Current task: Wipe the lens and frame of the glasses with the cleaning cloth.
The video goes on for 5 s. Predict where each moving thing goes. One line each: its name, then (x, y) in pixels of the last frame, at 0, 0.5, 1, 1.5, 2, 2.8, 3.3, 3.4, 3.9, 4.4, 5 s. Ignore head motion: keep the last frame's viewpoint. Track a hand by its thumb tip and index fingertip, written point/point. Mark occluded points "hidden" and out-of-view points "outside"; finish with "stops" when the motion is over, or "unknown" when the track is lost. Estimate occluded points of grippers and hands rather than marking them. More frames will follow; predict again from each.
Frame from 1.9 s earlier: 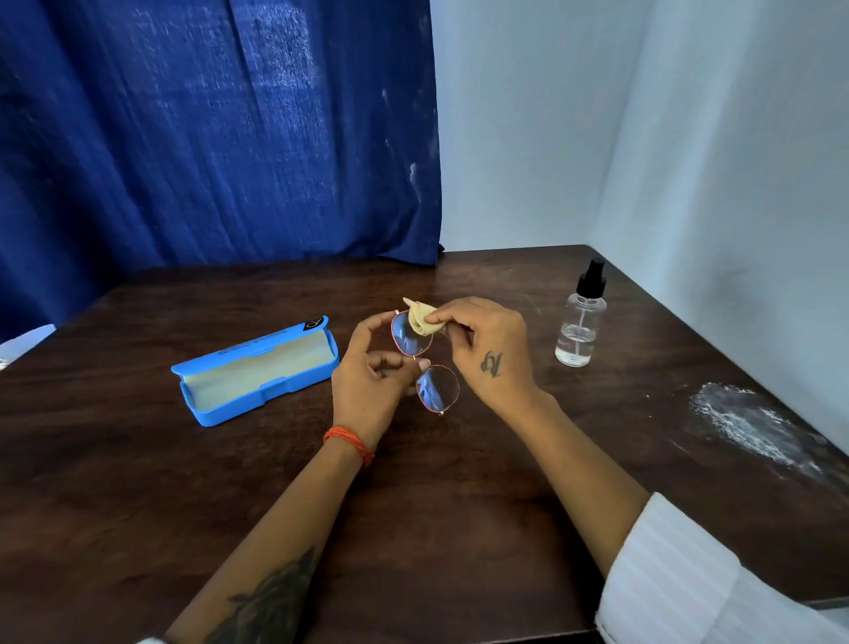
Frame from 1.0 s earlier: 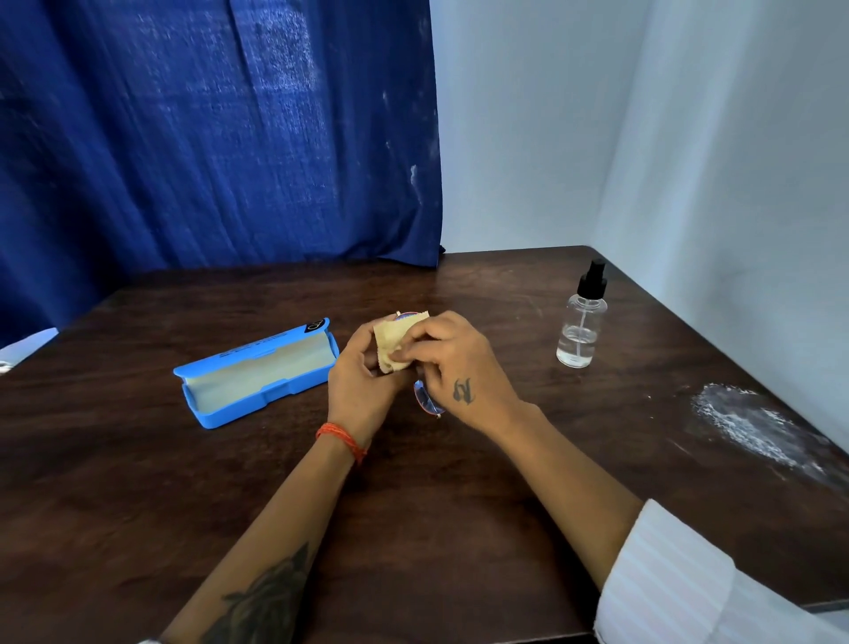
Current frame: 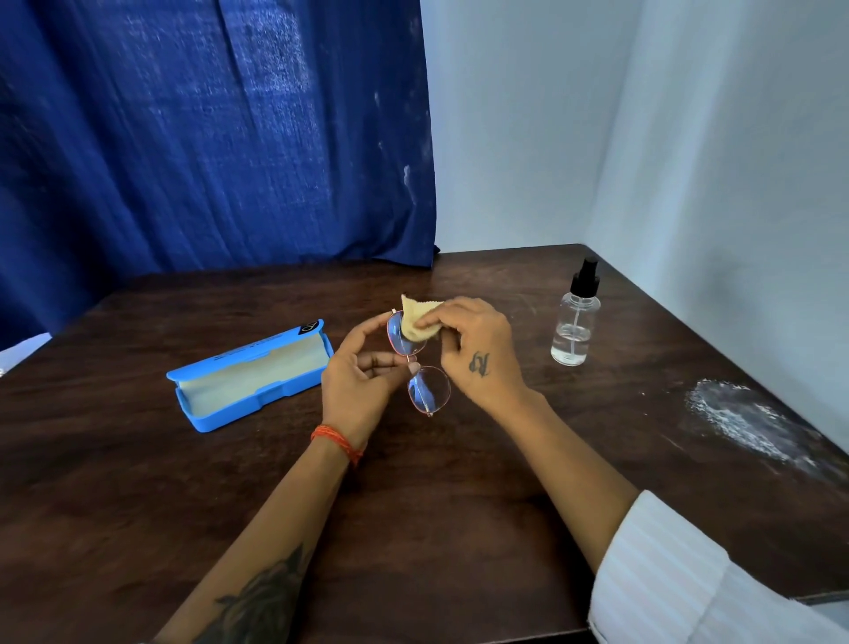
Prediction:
round metal-frame glasses: (417, 363) (409, 353) (400, 343) (386, 339) (389, 346) (394, 352) (396, 357) (398, 358) (401, 358) (390, 351) (386, 344)
yellow cleaning cloth: (419, 319) (443, 316) (423, 362) (455, 359) (427, 390) (537, 312) (369, 306) (380, 301) (474, 287) (502, 281) (447, 432)
left hand: (418, 367)/(395, 313) (408, 361)/(386, 308) (402, 350)/(378, 296) (381, 341)/(351, 302) (387, 348)/(360, 307) (390, 353)/(366, 307) (395, 356)/(370, 307) (397, 358)/(378, 309) (401, 362)/(382, 312) (389, 352)/(364, 311) (378, 349)/(350, 318)
right hand: (453, 333)/(422, 322) (452, 322)/(436, 299) (420, 376)/(412, 346) (452, 362)/(448, 351) (449, 384)/(423, 370) (560, 325)/(538, 291) (387, 309)/(362, 282) (401, 301)/(376, 280) (485, 283)/(479, 271) (518, 284)/(513, 267) (451, 393)/(449, 386)

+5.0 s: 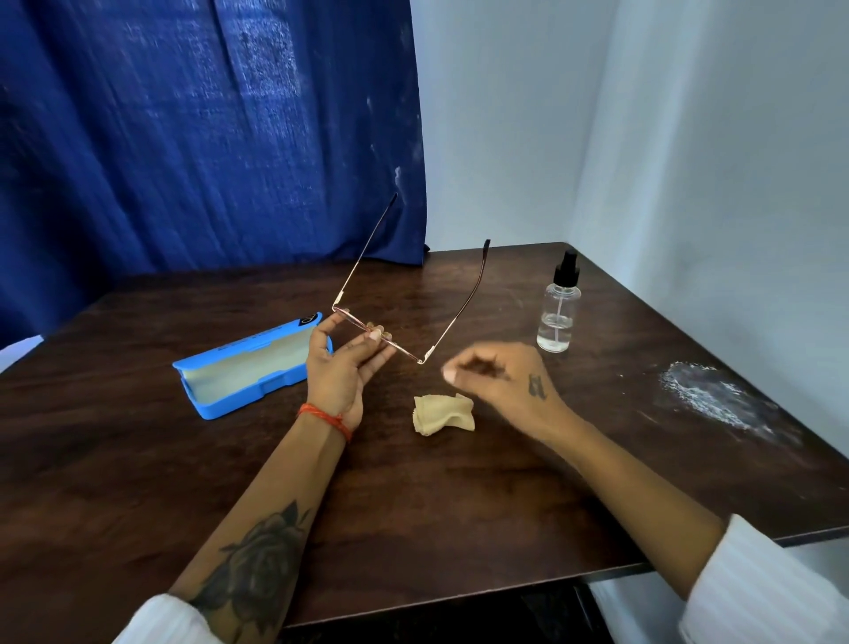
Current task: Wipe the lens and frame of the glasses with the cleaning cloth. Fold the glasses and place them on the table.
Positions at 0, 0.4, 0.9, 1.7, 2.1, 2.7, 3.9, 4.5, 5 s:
round metal-frame glasses: (382, 333) (391, 330) (408, 342) (441, 358) (442, 362) (448, 350) (437, 361) stops
yellow cleaning cloth: (442, 413) (442, 413) (442, 413) (442, 413) (442, 413) (442, 413) (428, 412) (389, 354) (400, 446)
left hand: (376, 337)/(348, 309) (376, 330)/(355, 305) (352, 316)/(366, 315) (403, 360)/(408, 352) (404, 359)/(406, 352) (398, 381)/(410, 371) (417, 396)/(408, 388) (375, 328)/(372, 299) (380, 440)/(383, 430)
right hand: (445, 375)/(443, 369) (437, 339)/(436, 330) (461, 334)/(458, 319) (494, 346)/(474, 337) (473, 367)/(469, 362) (498, 363)/(500, 366) (432, 381)/(436, 380) (401, 326)/(398, 312) (406, 446)/(404, 433)

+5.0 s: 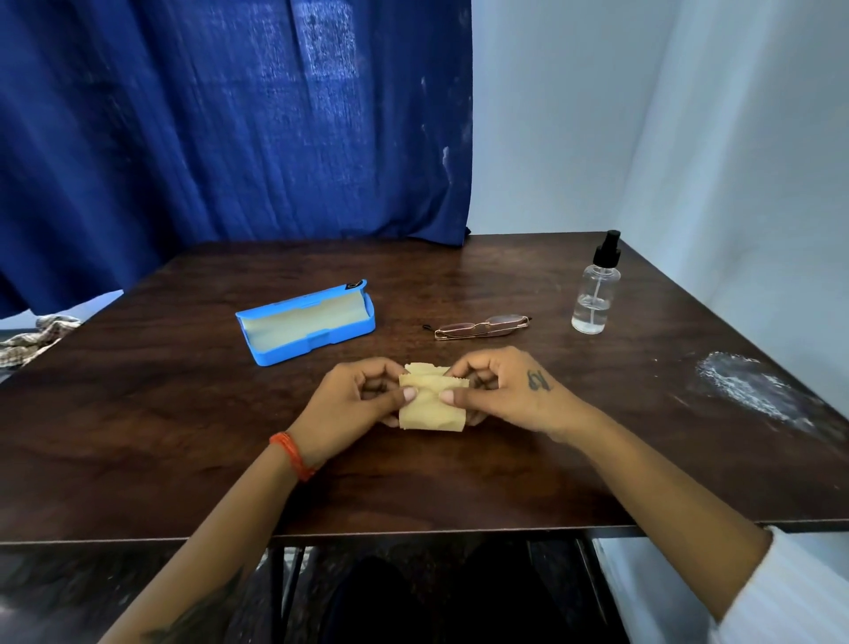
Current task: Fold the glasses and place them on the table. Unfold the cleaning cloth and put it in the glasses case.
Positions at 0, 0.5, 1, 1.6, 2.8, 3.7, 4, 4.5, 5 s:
yellow cleaning cloth: (432, 398) (454, 378) (423, 360) (421, 399) (306, 318) (311, 311) (299, 315) stops
left hand: (414, 391)/(418, 382) (439, 406)/(436, 395) (370, 371)/(368, 358) (366, 402)/(367, 386) (256, 326)/(227, 296) (277, 314)/(274, 299) (272, 312)/(265, 292) (281, 316)/(268, 289) (270, 312)/(271, 299)
right hand: (438, 397)/(437, 387) (459, 349)/(472, 332) (478, 349)/(476, 337) (482, 393)/(482, 384) (354, 305)/(365, 297) (262, 369)/(271, 338) (305, 359)/(293, 323) (492, 349)/(485, 333) (494, 343)/(491, 335)

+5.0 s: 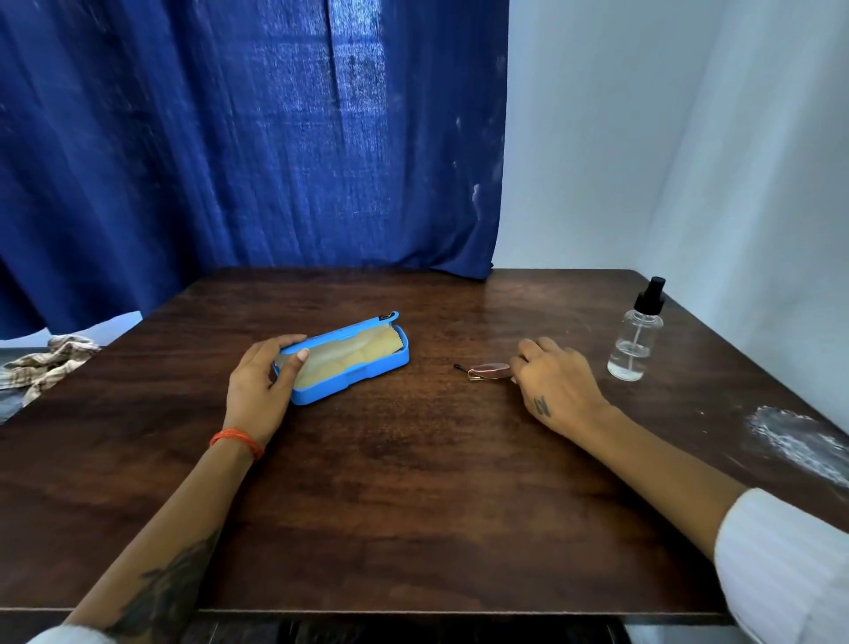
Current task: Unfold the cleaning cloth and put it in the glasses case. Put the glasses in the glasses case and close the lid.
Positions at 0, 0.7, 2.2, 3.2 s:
round metal-frame glasses: (504, 370) (336, 356) hidden hidden
blue glasses case: (344, 359) (337, 360) (342, 372) (467, 356)
left hand: (300, 350)/(301, 335) (296, 351)/(302, 337) (322, 389)/(322, 356) (449, 375)/(451, 338)
right hand: (529, 388)/(526, 379) (377, 350)/(375, 356) (375, 360)/(370, 332) (489, 370)/(486, 330)

